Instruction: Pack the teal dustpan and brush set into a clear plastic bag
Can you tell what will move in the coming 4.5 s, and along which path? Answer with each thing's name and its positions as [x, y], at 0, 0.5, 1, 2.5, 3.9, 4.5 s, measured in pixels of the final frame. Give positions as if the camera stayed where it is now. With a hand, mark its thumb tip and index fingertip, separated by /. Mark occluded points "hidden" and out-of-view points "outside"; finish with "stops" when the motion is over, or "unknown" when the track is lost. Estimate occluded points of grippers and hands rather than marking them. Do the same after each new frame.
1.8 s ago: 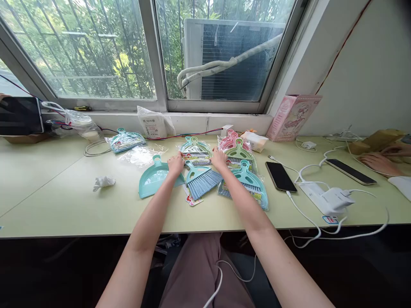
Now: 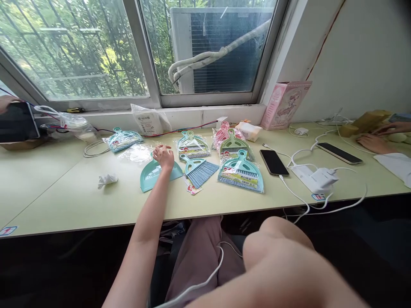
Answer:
teal dustpan: [156, 174] [157, 176] [162, 173] [178, 158] [192, 156] [168, 142]
teal hand brush with blue bristles: [198, 170] [198, 170] [198, 170] [188, 159] [193, 156] [169, 142]
left hand: [169, 151]/[169, 149] [169, 152]/[170, 150] [157, 152]/[150, 150] [180, 143]/[182, 145] [193, 148]/[190, 150] [162, 140]/[162, 142]

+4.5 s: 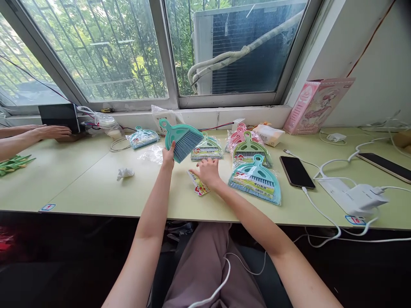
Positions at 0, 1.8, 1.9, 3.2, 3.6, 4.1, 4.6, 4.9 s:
teal dustpan: [182, 140] [207, 144] [207, 144] [213, 143] [216, 143] [211, 149] [204, 154] [202, 155]
teal hand brush with blue bristles: [183, 140] [206, 143] [207, 143] [212, 141] [215, 141] [210, 147] [202, 153] [200, 153]
colorful paper label card: [200, 185] [212, 153] [212, 153] [217, 151] [220, 150] [215, 154] [209, 158] [208, 158]
clear plastic bag: [152, 155] [152, 155] [152, 155] [159, 153] [183, 149] [185, 147] [177, 146] [178, 138]
left hand: [176, 138]/[176, 141] [207, 151]/[198, 142] [208, 151]/[199, 142] [172, 153]/[174, 153] [179, 151]/[180, 157] [190, 159]/[189, 155] [173, 150]/[175, 151] [177, 148]/[180, 148]
right hand: [195, 164]/[199, 163] [215, 148]/[216, 154] [215, 148]/[216, 154] [218, 148]/[221, 148] [221, 148]/[224, 147] [217, 154]/[220, 152] [210, 155]/[212, 153] [208, 156]/[211, 154]

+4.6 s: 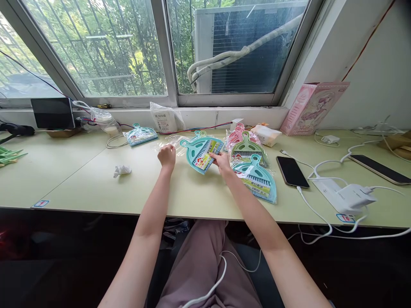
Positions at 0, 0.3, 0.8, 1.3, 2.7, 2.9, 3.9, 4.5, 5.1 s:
teal dustpan: [203, 153] [201, 154] [207, 146] [208, 146] [219, 141] [218, 140] [217, 136] [211, 141] [207, 140]
teal hand brush with blue bristles: [201, 151] [199, 152] [206, 144] [206, 143] [218, 139] [217, 138] [216, 133] [209, 139] [206, 138]
colorful paper label card: [208, 157] [206, 157] [211, 151] [212, 151] [220, 150] [219, 149] [219, 144] [214, 148] [210, 148]
clear plastic bag: [176, 144] [177, 137] [197, 131] [200, 135] [212, 140] [212, 139] [209, 136] [208, 137] [206, 138]
left hand: [172, 148]/[174, 149] [176, 146]/[179, 146] [195, 146]/[191, 137] [195, 142]/[198, 143] [215, 155]/[211, 147] [213, 153]/[209, 146] [202, 143]/[205, 141] [210, 151]/[206, 143] [205, 150]/[200, 142]
right hand: [209, 154]/[211, 152] [207, 154]/[209, 153] [213, 149]/[214, 149] [212, 151]/[216, 150] [235, 144]/[229, 148] [232, 143]/[228, 146] [222, 147]/[227, 147] [217, 148]/[221, 145] [213, 148]/[216, 148]

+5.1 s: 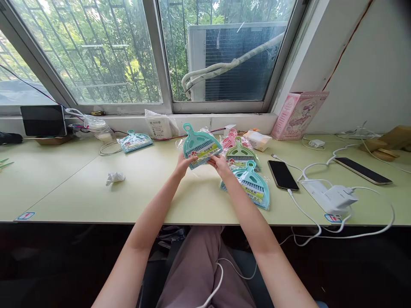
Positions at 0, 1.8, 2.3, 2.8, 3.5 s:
left hand: [199, 156]/[194, 149] [186, 150]/[186, 144] [189, 150]/[175, 143] [187, 153]/[187, 152] [190, 151]/[188, 154]

